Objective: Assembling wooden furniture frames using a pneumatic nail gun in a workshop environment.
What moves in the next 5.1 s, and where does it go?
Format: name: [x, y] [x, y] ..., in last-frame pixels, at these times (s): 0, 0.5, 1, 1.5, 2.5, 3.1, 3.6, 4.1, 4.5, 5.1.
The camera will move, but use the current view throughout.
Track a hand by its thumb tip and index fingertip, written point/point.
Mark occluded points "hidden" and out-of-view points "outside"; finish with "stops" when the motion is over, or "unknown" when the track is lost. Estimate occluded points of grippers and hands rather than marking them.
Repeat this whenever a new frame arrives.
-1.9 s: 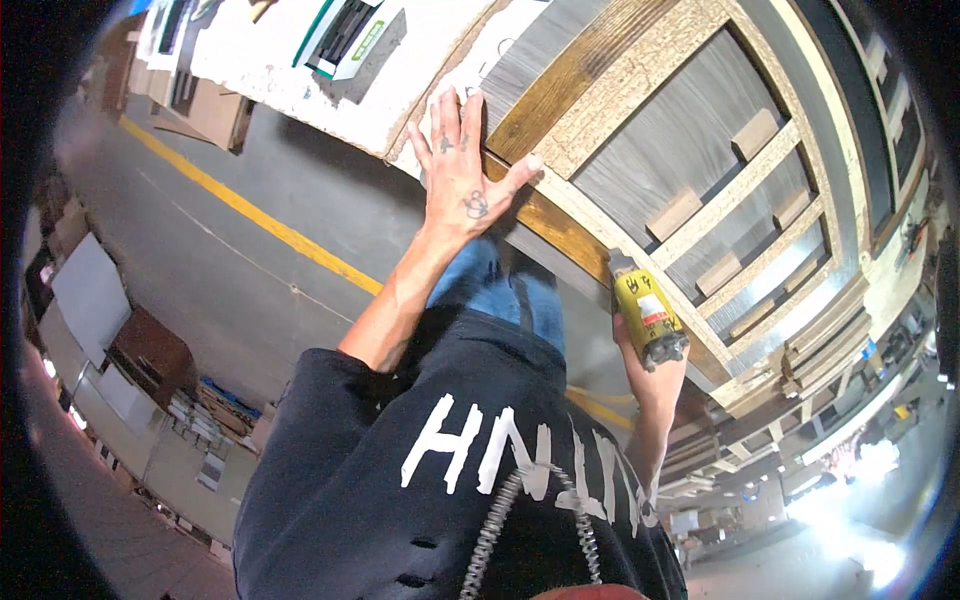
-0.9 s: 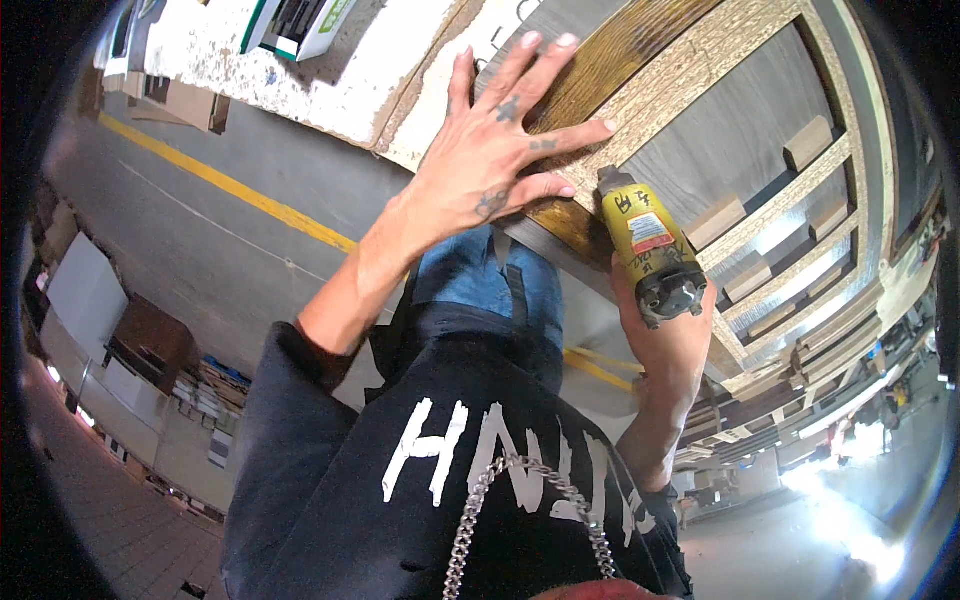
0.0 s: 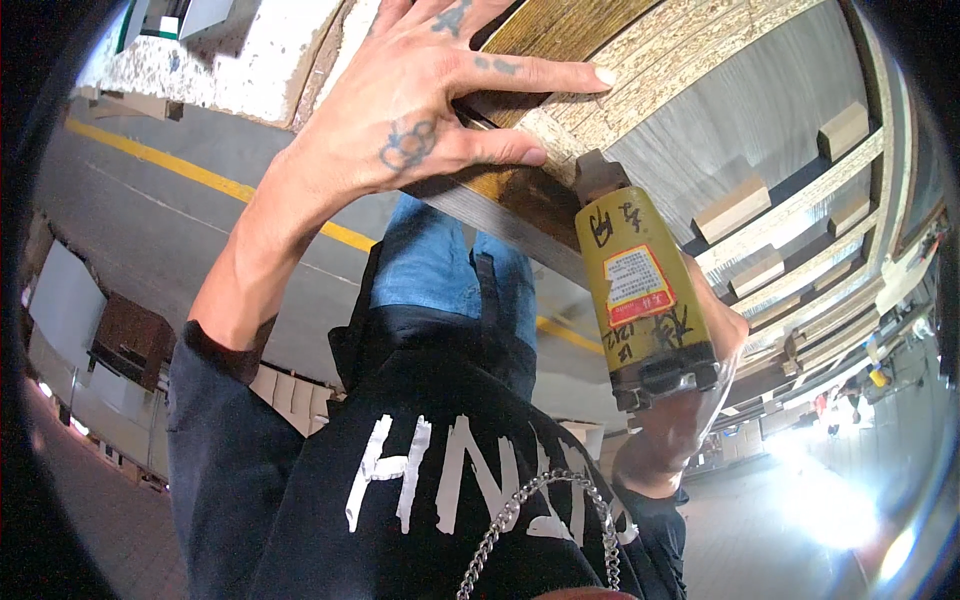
yellow pneumatic nail gun: [638, 285] [642, 284] [637, 270] [623, 257] [919, 170] [903, 128] [880, 106] hidden hidden hidden
left hand: [543, 159]/[597, 89] [529, 153]/[602, 91] [539, 153]/[615, 83] [555, 166]/[612, 98] unknown
right hand: [664, 385]/[643, 242] [603, 316]/[637, 252] [584, 321]/[632, 241] [604, 325]/[637, 252] [846, 215]/[856, 172] [884, 144]/[873, 127] unknown

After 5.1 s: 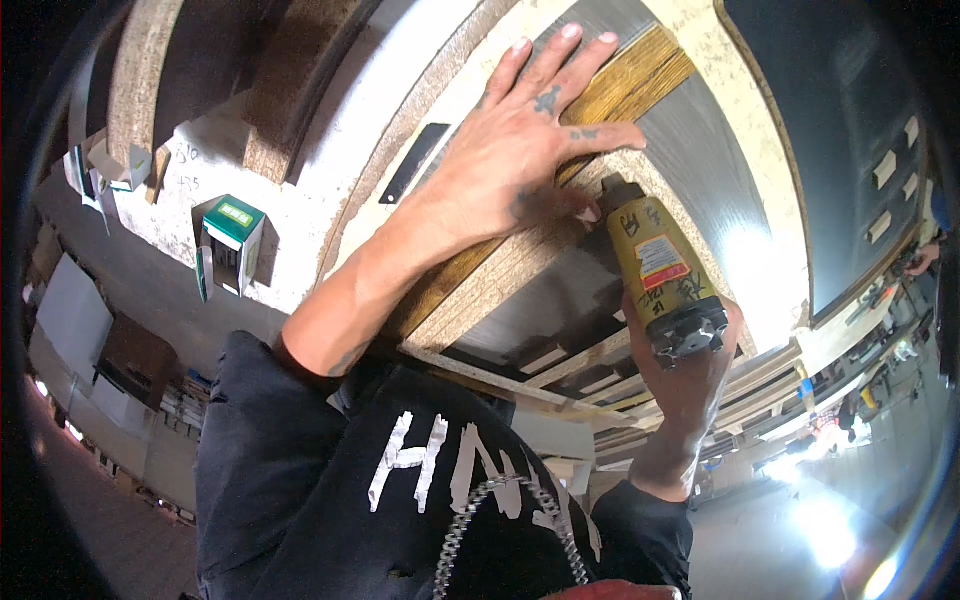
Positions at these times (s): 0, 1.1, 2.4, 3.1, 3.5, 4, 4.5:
yellow pneumatic nail gun: [660, 267] [662, 495] outside stops
chipboard frame with three openings: [612, 349] [632, 338] [695, 485] [669, 375] [648, 350] [636, 342] [630, 333]
left hand: [584, 194]/[644, 142] [476, 263]/[457, 225] [430, 471]/[492, 297] [517, 297]/[495, 221] [516, 332]/[520, 315] [496, 350]/[496, 341] [499, 302]/[492, 276]
right hand: [633, 299]/[657, 269] [632, 413]/[661, 410] [726, 460]/[730, 442] [681, 404]/[708, 375] [672, 366]/[701, 367] [659, 364]/[676, 366] [678, 343]/[683, 343]

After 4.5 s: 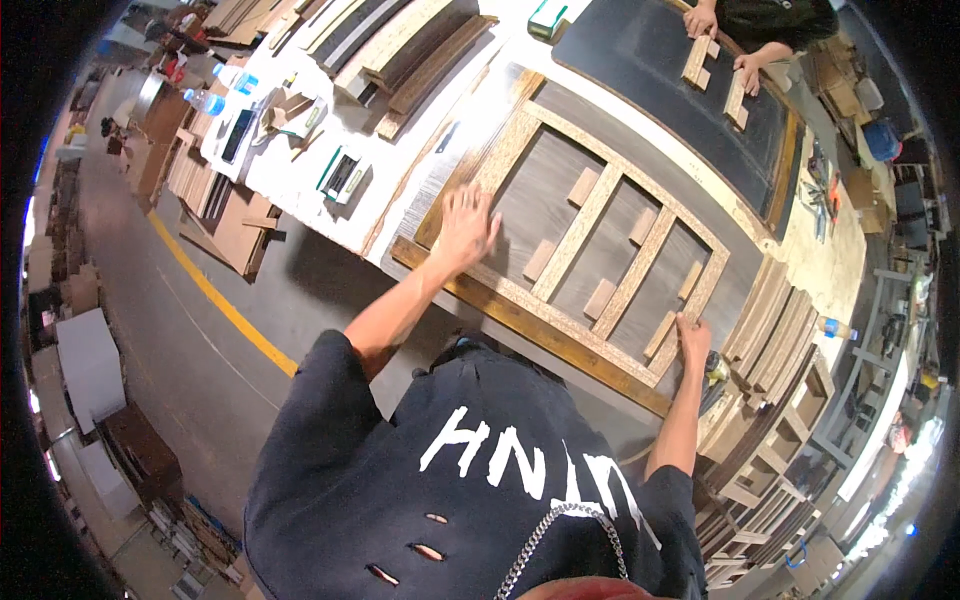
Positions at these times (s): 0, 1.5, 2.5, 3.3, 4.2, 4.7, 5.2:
yellow pneumatic nail gun: [715, 372] [737, 390] [742, 282] stops
chipboard frame with three openings: [603, 243] [555, 249] [556, 263] stops
left hand: [498, 217]/[491, 189] [706, 273]/[703, 237] [711, 273]/[710, 238] stops
right hand: [679, 316]/[688, 324] [716, 397]/[720, 393] [733, 305]/[742, 296] [738, 302]/[741, 284] [737, 315]/[740, 286] [732, 307]/[742, 287] [735, 304]/[745, 282]

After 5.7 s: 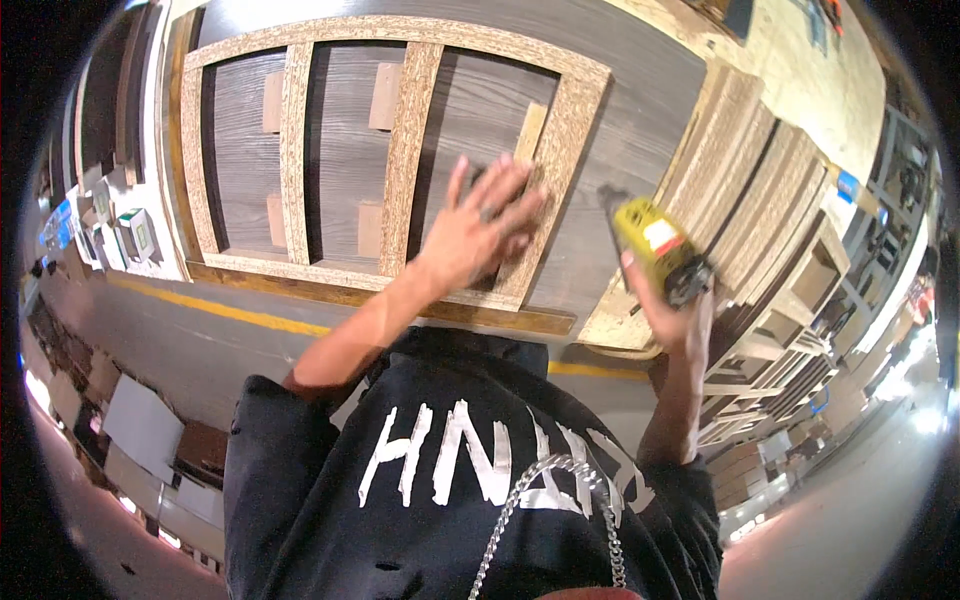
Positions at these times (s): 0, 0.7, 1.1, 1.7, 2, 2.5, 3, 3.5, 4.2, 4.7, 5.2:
yellow pneumatic nail gun: [657, 244] [548, 348] [559, 334] [557, 330] [557, 332] [542, 336] [534, 328] [443, 326] [440, 325] [429, 325] [515, 289]
left hand: [523, 234]/[543, 182] [485, 265]/[500, 230] [483, 261]/[491, 220] [484, 263]/[494, 221] [487, 264]/[496, 222] [484, 265]/[495, 223] [459, 262]/[477, 228] [310, 218]/[280, 187] [316, 217]/[286, 184] [315, 216]/[286, 183] [293, 145]/[275, 112]
right hand: [641, 264]/[640, 241] [539, 368]/[563, 336] [537, 358]/[563, 316] [544, 355]/[566, 319] [550, 354]/[561, 315] [535, 356]/[549, 321] [531, 358]/[536, 327] [436, 354]/[446, 307] [439, 347]/[439, 307] [427, 344]/[429, 308] [495, 321]/[512, 278]

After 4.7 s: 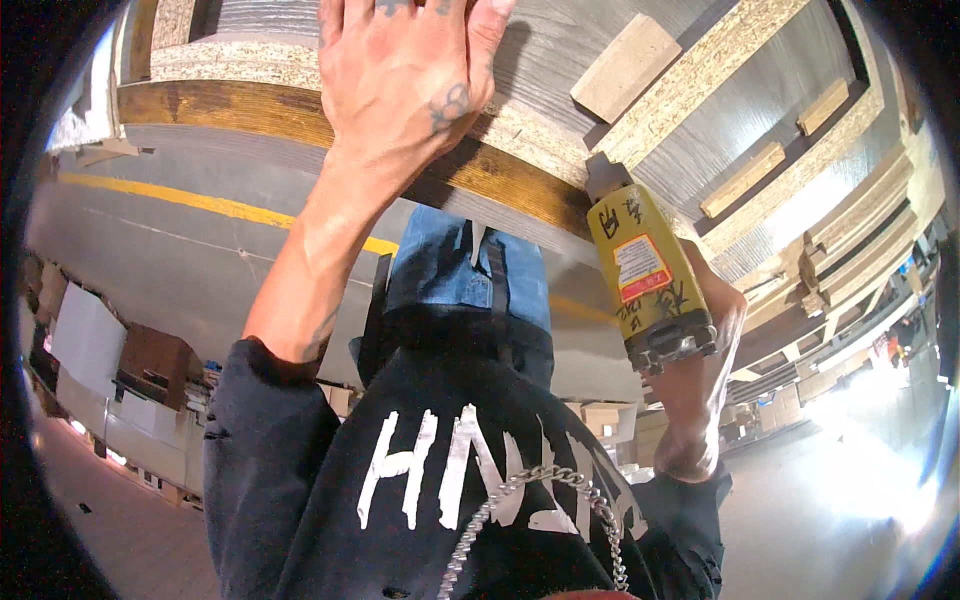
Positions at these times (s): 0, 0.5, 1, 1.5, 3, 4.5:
yellow pneumatic nail gun: [645, 267] [798, 268] [862, 75] [870, 67] hidden hidden
right hand: [635, 298]/[649, 238] [765, 297]/[795, 252] [850, 83]/[858, 89] unknown

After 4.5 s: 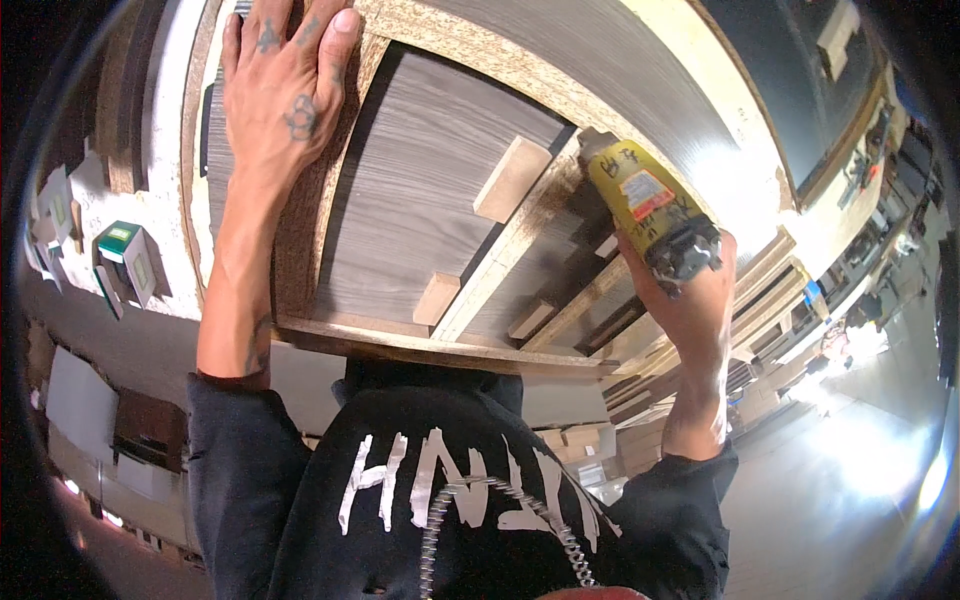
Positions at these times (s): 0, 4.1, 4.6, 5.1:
yellow pneumatic nail gun: [648, 206] [340, 373] [334, 368] [377, 364]
right hand: [627, 246]/[648, 209] [344, 392]/[342, 350] [346, 396]/[339, 347] [371, 380]/[370, 339]

